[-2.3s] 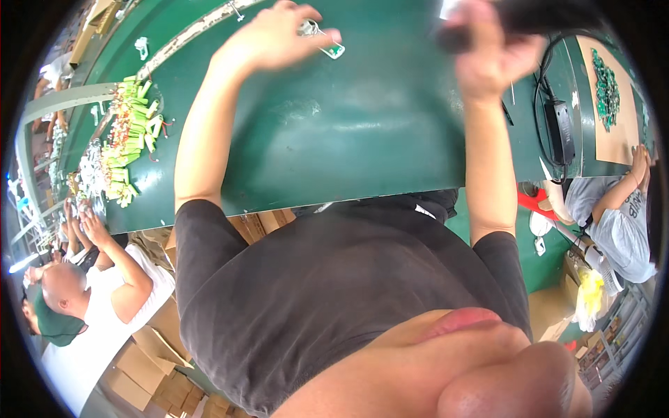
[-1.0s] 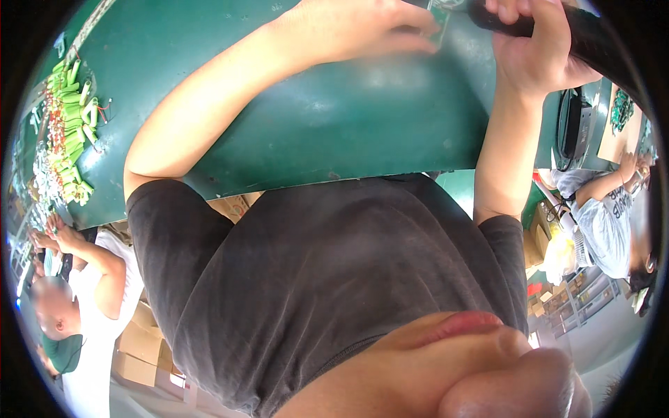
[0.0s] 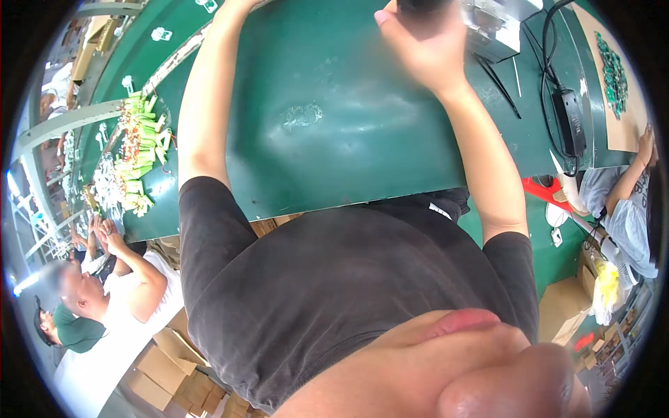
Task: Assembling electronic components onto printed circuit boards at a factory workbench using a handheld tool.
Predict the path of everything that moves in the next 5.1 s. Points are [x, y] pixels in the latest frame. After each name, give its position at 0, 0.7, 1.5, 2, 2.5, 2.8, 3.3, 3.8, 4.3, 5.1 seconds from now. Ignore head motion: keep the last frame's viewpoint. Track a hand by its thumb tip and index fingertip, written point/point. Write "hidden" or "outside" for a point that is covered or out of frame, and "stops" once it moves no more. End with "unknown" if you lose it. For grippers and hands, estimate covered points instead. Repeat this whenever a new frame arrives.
black electric screwdriver: [423, 6] [556, 40] [504, 23] [452, 25] [446, 22] [442, 18] [452, 24] [455, 26] [461, 15] [586, 35]
white housing with green circuit board: hidden [384, 34] [396, 61] [396, 69] [394, 70] [396, 71] [397, 69] [394, 69] [396, 70] [399, 61]
left hand: outside [380, 59]/[382, 51] [395, 89]/[390, 61] [394, 95]/[386, 69] [393, 96]/[387, 70] [396, 95]/[393, 68] [395, 95]/[391, 68] [394, 93]/[391, 66] [394, 91]/[395, 64] [398, 88]/[396, 54]
right hand: [375, 18]/[390, 7] [483, 1]/outside [471, 15]/outside [417, 19]/outside [399, 22]/outside [393, 25]/outside [403, 26]/outside [402, 26]/outside [393, 28]/outside outside

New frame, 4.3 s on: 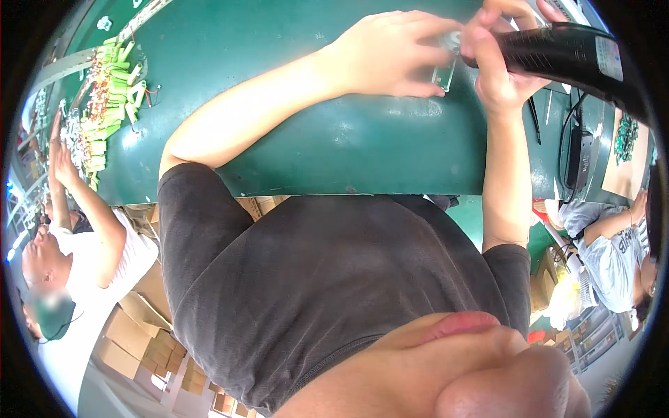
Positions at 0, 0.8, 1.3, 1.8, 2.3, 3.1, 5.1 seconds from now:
black electric screwdriver: [554, 54] [637, 125] [573, 68] [599, 79] [616, 89] [522, 40] hidden
white housing with green circuit board: [447, 63] [454, 55] [444, 42] [444, 40] [442, 42] [440, 46] [448, 45]
left hand: [438, 83]/[449, 56] [442, 81]/[454, 47] [440, 64]/[460, 8] [440, 65]/[460, 8] [438, 64]/[460, 8] [442, 65]/[463, 11] [447, 66]/[460, 15]
right hand: [476, 26]/[548, 4] [601, 56]/[609, 58] unknown

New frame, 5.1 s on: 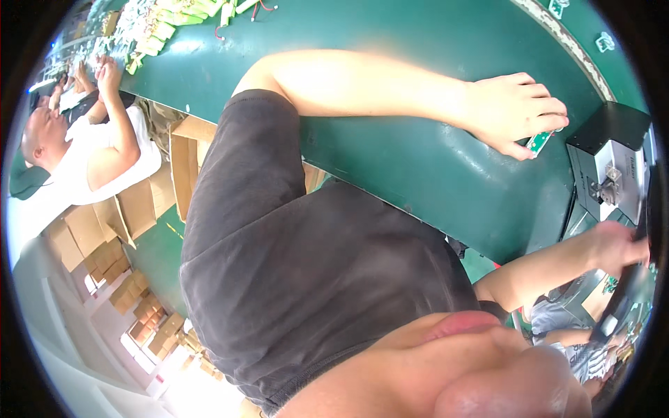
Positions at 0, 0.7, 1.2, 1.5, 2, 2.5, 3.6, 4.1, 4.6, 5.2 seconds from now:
left hand: [531, 153]/[563, 124] [545, 116]/[578, 78] outside outside outside outside outside outside outside outside

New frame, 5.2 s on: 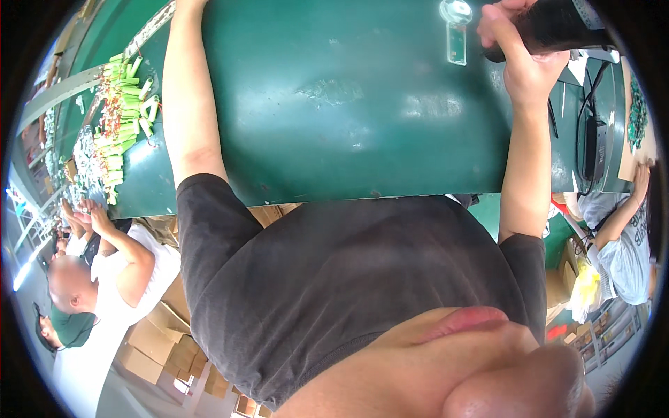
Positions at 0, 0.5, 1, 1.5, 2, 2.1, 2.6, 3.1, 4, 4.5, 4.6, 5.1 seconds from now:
black electric screwdriver: [554, 25] [569, 47] [556, 48] [550, 41] [555, 46] [551, 44] [547, 49] hidden hidden [506, 34] [502, 25] [503, 18]
pair of white housings with circuit boards: hidden hidden hidden hidden hidden hidden hidden hidden [212, 12] [211, 31] stops
left hand: outside outside outside outside outside outside outside outside [216, 20]/[191, 24] outside outside outside

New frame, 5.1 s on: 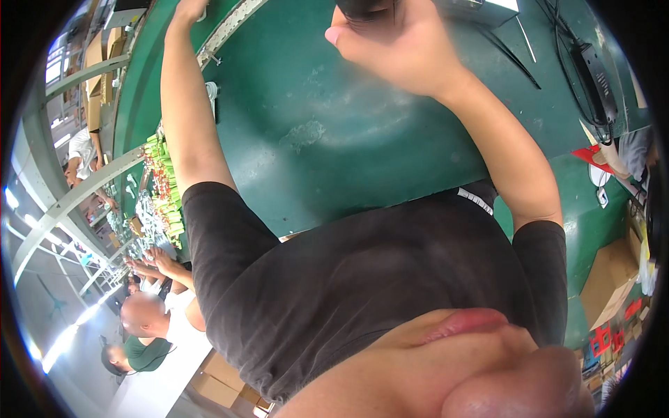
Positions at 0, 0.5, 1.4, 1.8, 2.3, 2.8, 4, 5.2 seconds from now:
black electric screwdriver: [366, 8] [353, 13] [407, 14] [437, 18] [400, 19] [393, 17] [381, 25] hidden
white housing with green circuit board: [365, 58] [365, 58] [365, 58] [377, 60] hidden hidden hidden [381, 62]
pair of white housings with circuit boards: [201, 14] [195, 13] [229, 117] stops
left hand: outside outside [382, 84]/[362, 4] [393, 70]/[369, 2] [390, 72]/[370, 5] [392, 71]/[371, 8] [392, 70]/[370, 37] [400, 91]/[387, 19]
right hand: [333, 42]/outside [328, 40]/outside [349, 14]/outside [366, 8]/outside [347, 24]/outside [346, 32]/outside [326, 45]/outside unknown

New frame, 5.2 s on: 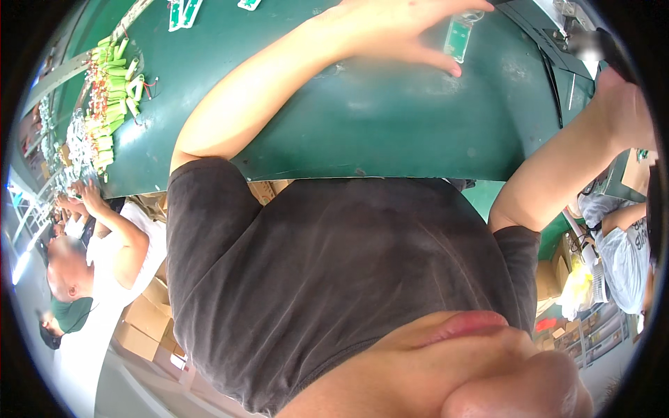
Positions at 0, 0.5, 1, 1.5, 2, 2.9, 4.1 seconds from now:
black electric screwdriver: hidden [567, 49] [552, 30] [547, 22] [553, 26] [570, 49] hidden
left hand: [451, 66]/[494, 5] [460, 52]/outside [460, 51]/outside [462, 50]/outside [465, 51]/outside [458, 51]/outside [456, 53]/outside

